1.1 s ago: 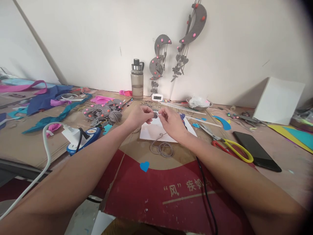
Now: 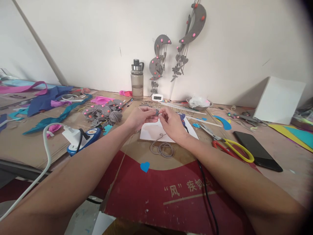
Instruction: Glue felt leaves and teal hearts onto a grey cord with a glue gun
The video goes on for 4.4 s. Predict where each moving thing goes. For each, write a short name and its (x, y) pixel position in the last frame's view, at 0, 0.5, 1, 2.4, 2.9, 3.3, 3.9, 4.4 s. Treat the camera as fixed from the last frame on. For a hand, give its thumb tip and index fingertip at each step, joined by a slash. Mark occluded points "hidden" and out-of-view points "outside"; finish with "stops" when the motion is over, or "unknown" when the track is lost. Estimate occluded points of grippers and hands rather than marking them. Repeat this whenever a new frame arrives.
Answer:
small grey felt cutout: (157, 113) (151, 109) (149, 108) (143, 108) stops
blue hot glue gun: (182, 117) (182, 117) (175, 115) (165, 106) stops
left hand: (158, 111)/(155, 113) (151, 107)/(149, 109) (149, 106)/(146, 108) (143, 108)/(142, 109) (144, 107)/(144, 108) stops
right hand: (161, 117)/(159, 114) (162, 112)/(160, 119) (175, 120)/(181, 118) (162, 113)/(162, 108) (162, 114)/(161, 109) (162, 114)/(161, 106) stops

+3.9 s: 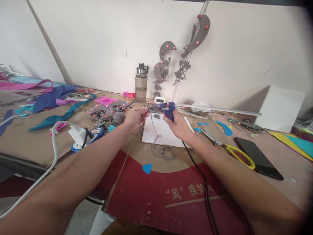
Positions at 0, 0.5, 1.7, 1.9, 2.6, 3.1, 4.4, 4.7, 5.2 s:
small grey felt cutout: (149, 110) (149, 110) (147, 109) (148, 109) (160, 114) (162, 112) (164, 114) stops
blue hot glue gun: (168, 110) (168, 110) (176, 108) (180, 114) (185, 121) stops
left hand: (148, 109)/(148, 111) (149, 110)/(148, 111) (146, 109)/(146, 110) (148, 110)/(147, 111) (160, 113)/(160, 113) (161, 112)/(160, 114) (164, 114)/(162, 115) stops
right hand: (165, 117)/(165, 106) (165, 118)/(165, 107) (172, 114)/(173, 112) (178, 118)/(178, 120) (161, 117)/(167, 112) (166, 115)/(168, 115) stops

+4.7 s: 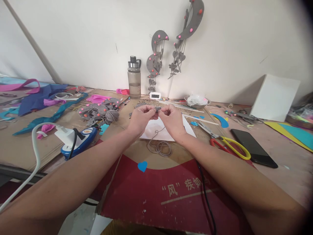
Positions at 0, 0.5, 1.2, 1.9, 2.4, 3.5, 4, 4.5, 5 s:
small grey felt cutout: (157, 110) (158, 110) (157, 112) (155, 111) (156, 113) (155, 114) (156, 116) (154, 113) (155, 112)
left hand: (158, 110)/(156, 111) (158, 110)/(157, 111) (157, 113)/(155, 113) (155, 110)/(152, 113) (154, 116)/(154, 116) (156, 116)/(153, 118) (157, 116)/(153, 120) (156, 115)/(152, 114) (157, 114)/(153, 111)

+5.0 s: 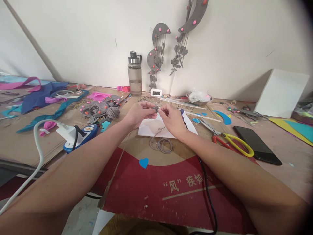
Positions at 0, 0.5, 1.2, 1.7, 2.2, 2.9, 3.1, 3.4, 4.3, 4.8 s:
small grey felt cutout: (156, 108) (157, 108) (146, 100) (143, 95) (149, 108) (142, 101) (141, 100) (142, 100) stops
blue hot glue gun: (182, 112) (182, 112) (182, 112) (167, 106) (175, 109) (171, 97) (169, 98) (166, 101) (164, 104) (164, 104)
left hand: (158, 111)/(154, 108) (159, 111)/(156, 109) (148, 99)/(146, 101) (140, 92)/(139, 94) (149, 105)/(147, 107) (142, 101)/(141, 102) (142, 100)/(140, 102) (143, 99)/(141, 103) stops
right hand: (160, 110)/(161, 113) (160, 110)/(161, 115) (156, 109)/(155, 120) (171, 103)/(171, 107) (175, 116)/(179, 118) (168, 108)/(170, 101) (166, 110)/(167, 103) (164, 111)/(164, 107) (163, 112)/(163, 110) (163, 112)/(163, 109)

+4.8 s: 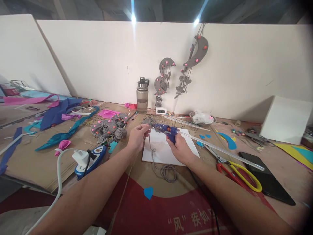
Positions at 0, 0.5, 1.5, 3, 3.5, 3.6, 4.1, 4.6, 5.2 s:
small grey felt cutout: (150, 126) (148, 124) (161, 130) (165, 134) (162, 133) (161, 132) (164, 136) (165, 136) (162, 136)
blue hot glue gun: (170, 132) (178, 127) (184, 136) stops
left hand: (151, 126)/(149, 127) (148, 125)/(147, 126) (161, 131)/(159, 131) (163, 134)/(161, 133) (159, 133)/(157, 129) (160, 133)/(158, 128) (163, 136)/(162, 134) (164, 137)/(162, 133) (161, 138)/(160, 133)
right hand: (168, 138)/(168, 134) (176, 134)/(175, 132) (164, 135)/(166, 133) (166, 134)/(170, 139) (163, 136)/(166, 136) (163, 136)/(166, 136) (165, 136)/(165, 138) (166, 137)/(166, 138) (164, 137)/(164, 139)

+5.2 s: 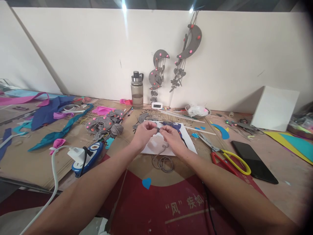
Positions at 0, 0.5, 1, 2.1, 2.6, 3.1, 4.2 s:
small grey felt cutout: (158, 130) (162, 127) (157, 127) (155, 127) (155, 126) stops
scissors with red and yellow handles: (221, 153) (221, 153) (221, 153) (218, 153) hidden hidden (178, 135)
left hand: (157, 131)/(156, 127) (159, 131)/(160, 125) (157, 126)/(154, 127) (155, 128)/(153, 127) (155, 126)/(152, 126) (155, 125)/(152, 125) (153, 123)/(151, 123)
right hand: (161, 131)/(160, 132) (164, 130)/(169, 132) (159, 129)/(160, 132) (222, 160)/(219, 152) unknown

